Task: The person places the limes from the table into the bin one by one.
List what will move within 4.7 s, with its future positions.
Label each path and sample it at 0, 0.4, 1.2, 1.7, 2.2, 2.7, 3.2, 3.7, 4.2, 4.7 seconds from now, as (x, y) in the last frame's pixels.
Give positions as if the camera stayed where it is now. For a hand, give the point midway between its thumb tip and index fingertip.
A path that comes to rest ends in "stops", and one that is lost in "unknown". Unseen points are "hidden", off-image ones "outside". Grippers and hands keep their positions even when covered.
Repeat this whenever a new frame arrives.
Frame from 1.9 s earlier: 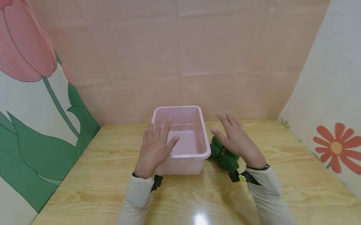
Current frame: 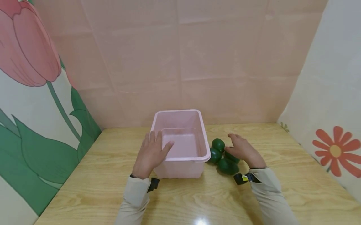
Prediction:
dark green lime: (232, 155) (232, 155) (232, 155) (231, 154) (231, 153) (231, 153) (231, 152) (232, 151) (232, 149) (231, 147)
right hand: (233, 142) (234, 144) (234, 147) (234, 149) (234, 150) (234, 151) (234, 151) (236, 147) (236, 147) (236, 143)

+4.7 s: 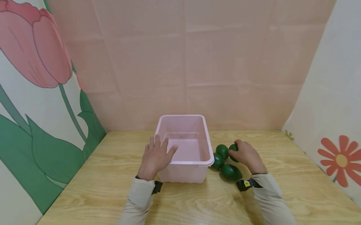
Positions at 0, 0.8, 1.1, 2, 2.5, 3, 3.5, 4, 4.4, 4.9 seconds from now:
dark green lime: (235, 152) (234, 149) (233, 148) (232, 145) (231, 144) (230, 143) (230, 142) (229, 141) stops
right hand: (240, 148) (238, 145) (238, 143) (238, 141) (237, 141) (237, 140) (236, 139) (235, 137) (234, 136) (231, 135)

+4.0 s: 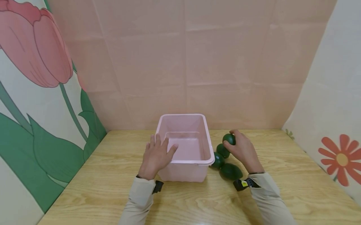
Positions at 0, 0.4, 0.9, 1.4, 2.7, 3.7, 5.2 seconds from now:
dark green lime: (229, 141) (228, 140) (227, 139) (225, 138) (221, 139) (220, 138) (218, 136)
right hand: (235, 137) (234, 136) (232, 135) (230, 134) (226, 136) (225, 136) (224, 133)

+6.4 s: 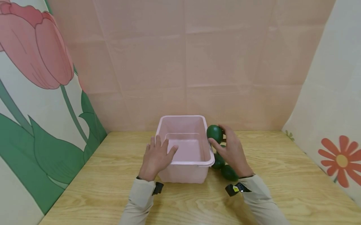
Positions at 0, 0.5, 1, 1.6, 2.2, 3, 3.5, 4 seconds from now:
dark green lime: (215, 134) (210, 134) (170, 155) stops
right hand: (221, 133) (216, 134) (213, 141) (213, 141) (213, 142) (216, 141) (221, 139) (221, 139)

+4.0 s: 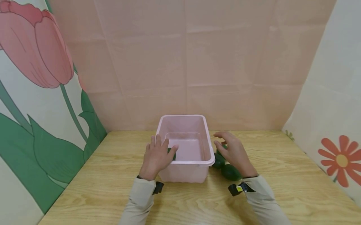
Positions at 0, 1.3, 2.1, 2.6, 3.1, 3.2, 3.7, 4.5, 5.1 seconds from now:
right hand: (221, 139) (221, 142) (221, 146) (220, 147) (220, 148) (220, 149) (219, 152) (216, 154) (216, 158)

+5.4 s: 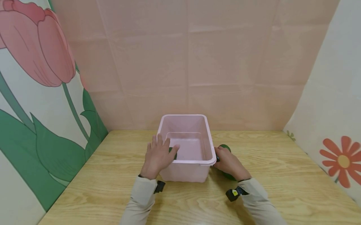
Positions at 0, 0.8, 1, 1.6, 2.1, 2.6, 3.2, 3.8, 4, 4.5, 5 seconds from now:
dark green lime: (218, 159) (217, 160) hidden hidden hidden hidden (218, 155) (218, 153) stops
right hand: (218, 158) (218, 160) (218, 161) (218, 160) (217, 157) (216, 155) (217, 156) (218, 152) (218, 152) (219, 151) (220, 149)

